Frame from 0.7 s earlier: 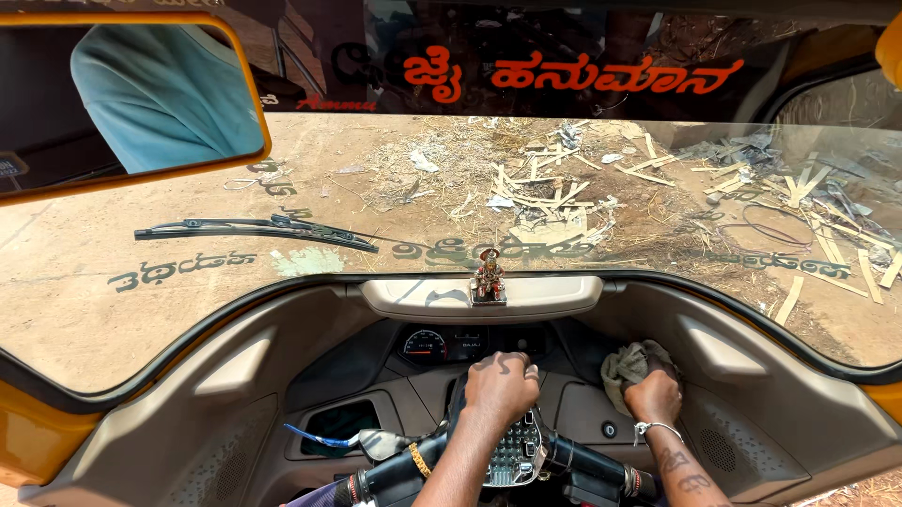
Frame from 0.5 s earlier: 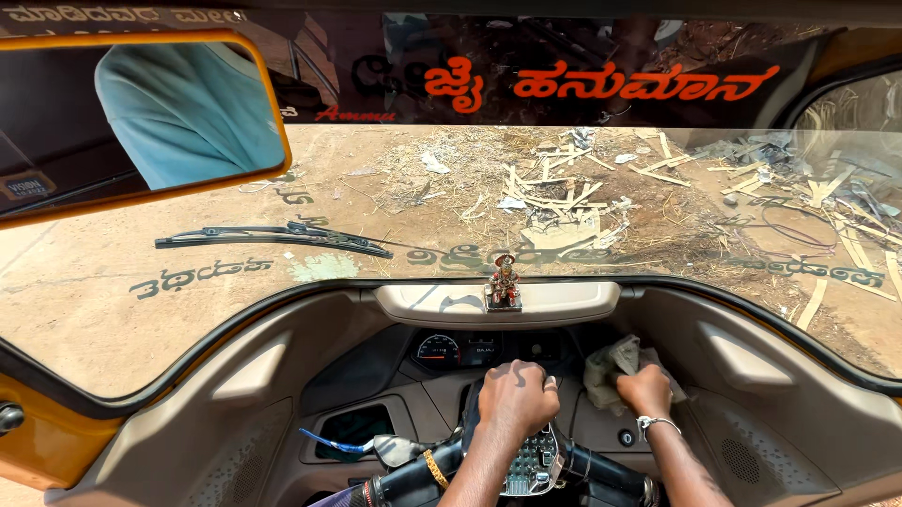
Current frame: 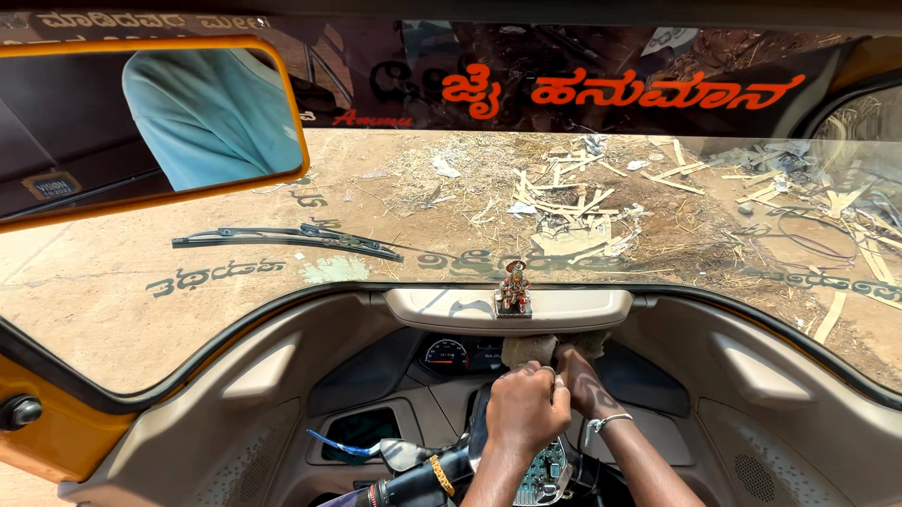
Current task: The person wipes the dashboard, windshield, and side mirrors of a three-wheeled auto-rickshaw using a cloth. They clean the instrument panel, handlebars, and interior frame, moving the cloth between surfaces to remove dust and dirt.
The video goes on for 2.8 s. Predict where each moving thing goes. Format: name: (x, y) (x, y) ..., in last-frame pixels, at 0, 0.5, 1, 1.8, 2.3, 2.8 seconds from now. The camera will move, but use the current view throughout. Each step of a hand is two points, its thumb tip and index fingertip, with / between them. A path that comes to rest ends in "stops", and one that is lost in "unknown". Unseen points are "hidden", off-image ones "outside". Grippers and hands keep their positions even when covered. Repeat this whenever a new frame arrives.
olive-beige cleaning cloth: (544, 349) (460, 347) (454, 360) (526, 347) (639, 326) (596, 296)
left hand: (558, 380)/(547, 389) (479, 364)/(467, 373) (479, 375)/(469, 377) (540, 374)/(545, 370) (567, 362)/(581, 323) (555, 362)/(567, 312)
right hand: (548, 370)/(547, 367) (489, 355)/(479, 354) (490, 365)/(477, 356) (551, 390)/(550, 357) (649, 327)/(658, 313) (590, 319)/(595, 288)

